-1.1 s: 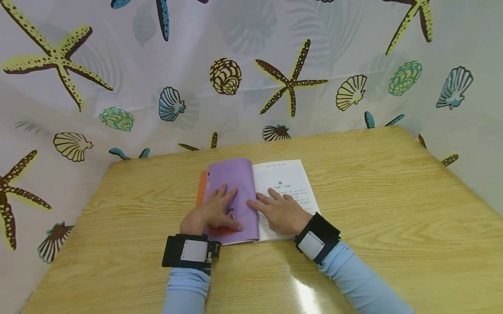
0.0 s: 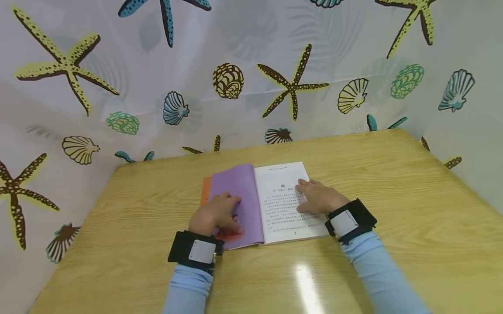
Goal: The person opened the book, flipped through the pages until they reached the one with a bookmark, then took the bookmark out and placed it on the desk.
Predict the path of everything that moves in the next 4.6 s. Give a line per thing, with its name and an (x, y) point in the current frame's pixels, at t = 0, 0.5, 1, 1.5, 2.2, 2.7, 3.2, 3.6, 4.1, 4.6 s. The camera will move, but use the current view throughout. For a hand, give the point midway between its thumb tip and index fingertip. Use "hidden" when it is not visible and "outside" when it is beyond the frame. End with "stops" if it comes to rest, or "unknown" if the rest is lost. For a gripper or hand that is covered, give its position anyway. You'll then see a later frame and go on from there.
right hand: (296, 196) (303, 194) (305, 199) (307, 184) (293, 181) (263, 200) (259, 227) stops

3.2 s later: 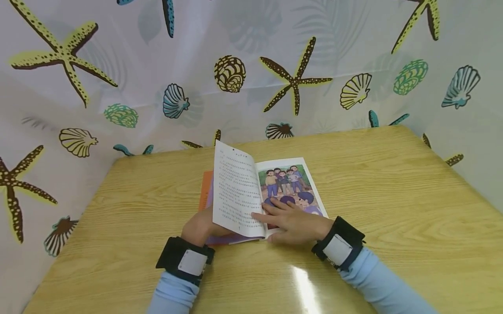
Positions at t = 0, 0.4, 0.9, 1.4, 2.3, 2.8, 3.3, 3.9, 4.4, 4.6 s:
right hand: (260, 223) (261, 222) (260, 223) (261, 223) (265, 218) (265, 217) (265, 218) (268, 219) (287, 204) (298, 198)

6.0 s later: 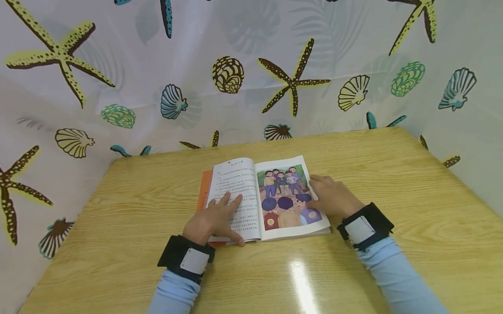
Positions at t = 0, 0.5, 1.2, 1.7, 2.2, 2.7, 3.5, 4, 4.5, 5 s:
right hand: (306, 191) (299, 184) (261, 206) (258, 222) (259, 223) (260, 223) (283, 206) (299, 198) (306, 195) (306, 193)

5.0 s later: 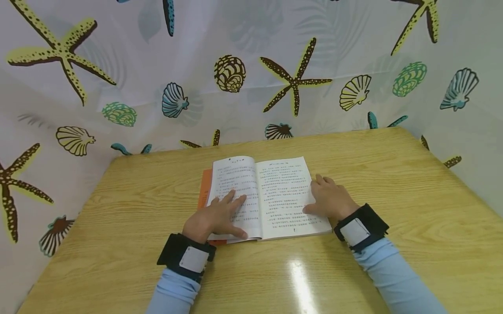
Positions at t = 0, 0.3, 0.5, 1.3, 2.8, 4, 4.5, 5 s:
right hand: (307, 193) (307, 186) (306, 187) (287, 180) (259, 221) (263, 216) (280, 206) (306, 191)

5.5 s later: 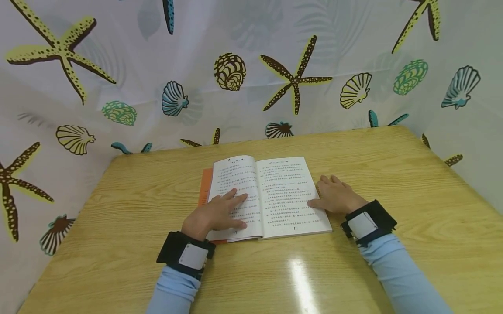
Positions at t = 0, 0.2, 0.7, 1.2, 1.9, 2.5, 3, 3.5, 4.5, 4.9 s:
right hand: (311, 192) (310, 192) (309, 183) (303, 173) (262, 197) (261, 215) (262, 215) (262, 215) (273, 207) (294, 195)

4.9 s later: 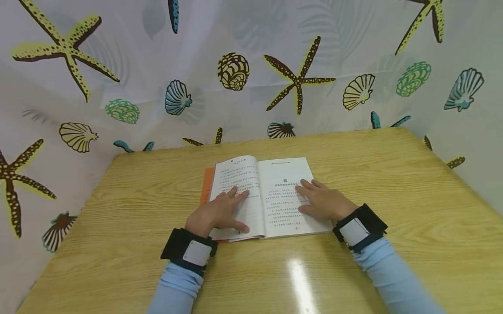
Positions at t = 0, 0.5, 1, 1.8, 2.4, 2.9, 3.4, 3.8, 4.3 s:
right hand: (296, 195) (311, 190) (310, 188) (289, 174) (260, 209) (263, 210) stops

